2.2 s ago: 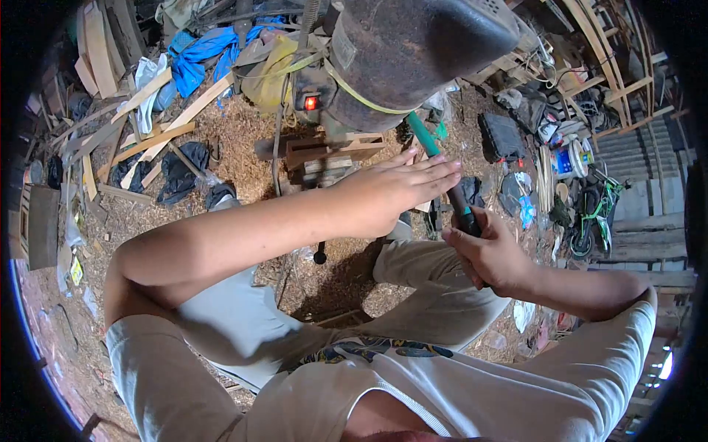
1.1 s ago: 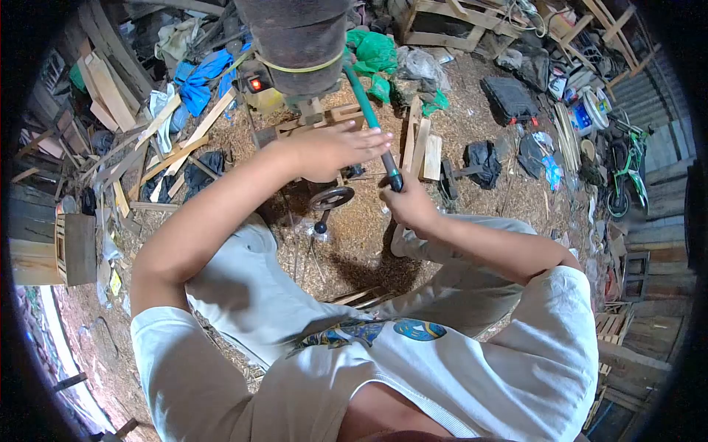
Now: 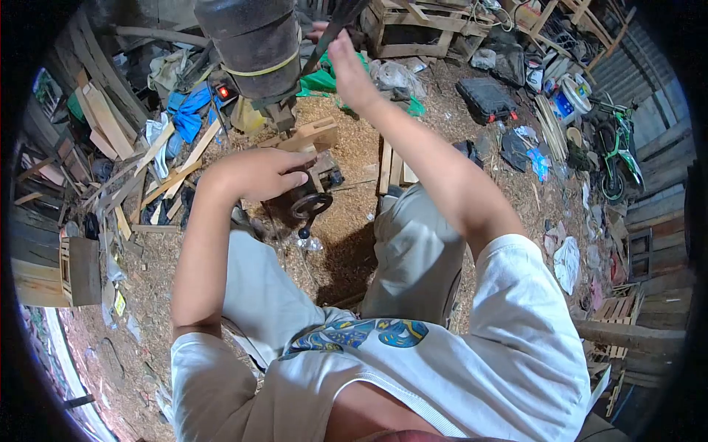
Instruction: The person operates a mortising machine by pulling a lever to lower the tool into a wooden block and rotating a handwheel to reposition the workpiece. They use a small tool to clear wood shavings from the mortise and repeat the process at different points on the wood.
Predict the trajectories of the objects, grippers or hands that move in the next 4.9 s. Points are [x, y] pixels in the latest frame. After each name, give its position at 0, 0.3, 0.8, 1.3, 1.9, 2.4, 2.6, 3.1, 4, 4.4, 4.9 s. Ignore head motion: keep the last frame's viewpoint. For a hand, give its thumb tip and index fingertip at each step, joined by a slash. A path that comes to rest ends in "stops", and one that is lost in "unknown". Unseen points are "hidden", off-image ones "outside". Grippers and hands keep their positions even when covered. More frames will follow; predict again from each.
green lever with black grip: [330, 33] [323, 19] [307, 18] [311, 24] hidden hidden hidden hidden hidden hidden hidden
left hand: [303, 180]/[310, 157] [296, 187]/[297, 169] [274, 204]/[275, 184] [264, 208]/[266, 189] [233, 214]/[236, 208] [230, 221]/[232, 215] stops
right hand: [331, 44]/[315, 30] [312, 36]/[309, 35] [304, 39]/[312, 11] [313, 35]/[308, 17] [314, 158]/[324, 150] [311, 238]/[307, 224] [303, 242]/[305, 232] [295, 240]/[295, 233] [290, 243]/[291, 233] [290, 238]/[294, 230] [308, 228]/[307, 226]

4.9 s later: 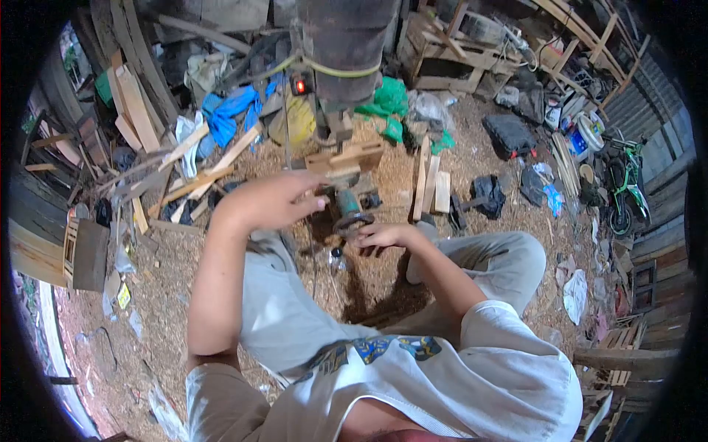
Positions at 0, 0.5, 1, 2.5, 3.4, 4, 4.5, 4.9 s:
green lever with black grip: hidden outside outside [445, 26] [435, 94] [425, 108] [393, 113] [399, 126]
left hand: [321, 206]/[324, 185] [376, 158]/[390, 98] [378, 139]/[382, 77] [402, 134]/[392, 74] [364, 164]/[366, 155] [338, 233]/[335, 214] [317, 249]/[315, 238] [286, 269]/[295, 249]
right hand: [355, 244]/[350, 242] [399, 19]/[389, 26] outside outside [497, 144]/[465, 142] [501, 91]/[467, 154] [387, 121]/[410, 162] [398, 116]/[398, 111]

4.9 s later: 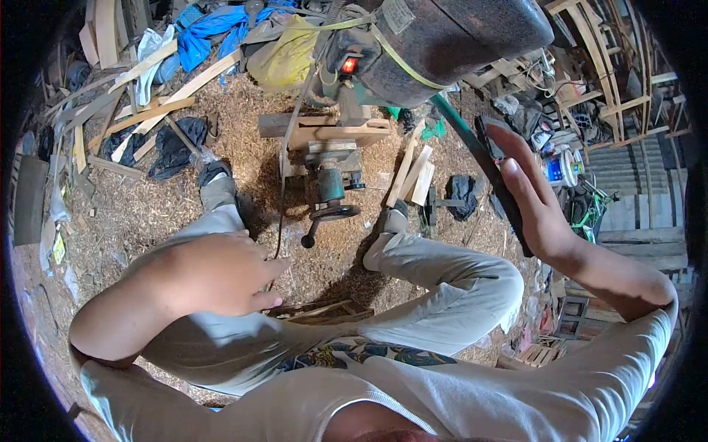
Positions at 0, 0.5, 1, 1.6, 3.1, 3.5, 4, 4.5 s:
green lever with black grip: [487, 168] [451, 179] [409, 180] [439, 197] [495, 43] [501, 53] hidden hidden
left hand: [274, 302]/[279, 264] [276, 306]/[281, 267] [287, 305]/[290, 266] [323, 282]/[318, 246] [378, 287]/[371, 253] [354, 277]/[348, 248] [299, 270]/[288, 250] [286, 262]/[273, 239]
right hand: [501, 164]/[482, 138] [455, 194]/[462, 163] [391, 213]/[410, 181] [387, 210]/[409, 181] [494, 32]/outside [472, 55]/[446, 34] [366, 193]/[372, 187] [321, 258]/[312, 237]

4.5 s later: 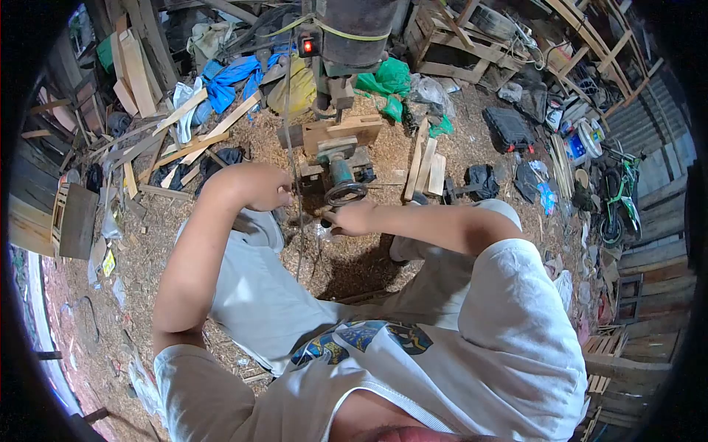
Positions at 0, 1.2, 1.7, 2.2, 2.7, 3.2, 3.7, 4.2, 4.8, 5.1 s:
green lever with black grip: hidden hidden hidden outside outside outside outside outside [514, 11] [491, 33]
left hand: [287, 201]/[280, 192] [306, 190]/[303, 176] [315, 181]/[311, 164] [352, 158]/[369, 127] [373, 132]/[399, 96] [378, 108]/[401, 68] [383, 102]/[404, 53] [387, 103]/[408, 55] [380, 105]/[381, 66] [371, 92]/[373, 67]
right hand: [334, 231]/[327, 215] [318, 232]/[319, 221] [332, 242]/[318, 215] [395, 168]/[396, 167] outside outside outside outside outside [506, 27]/[479, 33]

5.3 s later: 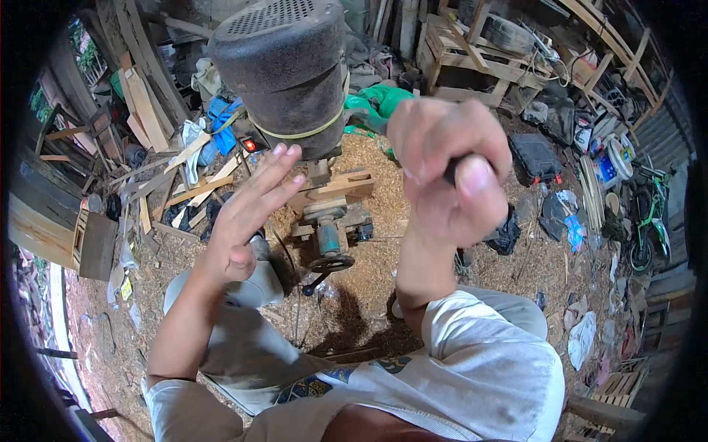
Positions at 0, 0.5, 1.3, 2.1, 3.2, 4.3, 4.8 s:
green lever with black grip: [426, 155] [388, 184] [235, 217] [340, 195] [350, 218] [367, 438] [340, 83]
left hand: [239, 264]/[301, 174] [248, 264]/[312, 204] [293, 311]/[305, 302] [230, 305]/[246, 294] [259, 306]/[276, 296] [340, 325]/[350, 306] [335, 322]/[339, 295]
right hand: [474, 174]/[428, 163] [459, 298]/[415, 271] [313, 184]/[353, 255] [371, 210]/[396, 174] [373, 257]/[384, 220] [438, 99]/[369, 96] [352, 93]/[367, 52]

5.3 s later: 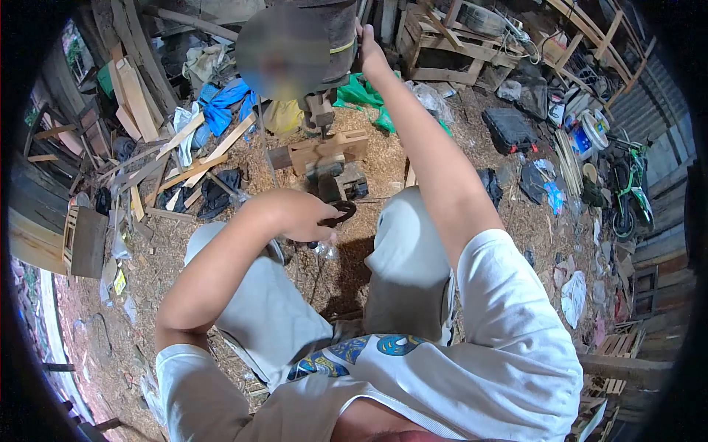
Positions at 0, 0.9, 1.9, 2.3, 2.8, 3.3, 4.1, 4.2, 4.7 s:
green lever with black grip: [363, 22] hidden hidden hidden outside outside outside outside outside
handwheel crank with black knob: [313, 243] [309, 242] [298, 242] [300, 244] [307, 243] hidden hidden hidden hidden
left hand: [334, 240]/[334, 217] [264, 236]/[267, 216] [275, 234]/[277, 211] [284, 226]/[289, 201] [322, 201]/[341, 164] [338, 190]/[344, 172] [347, 191]/[357, 173] [349, 192]/[355, 176] [363, 152]/[360, 140]
right hand: [367, 26]/[353, 21] [311, 253]/[314, 229] [295, 244]/[300, 243] [304, 254]/[309, 239] [374, 134]/[378, 139] outside outside outside outside

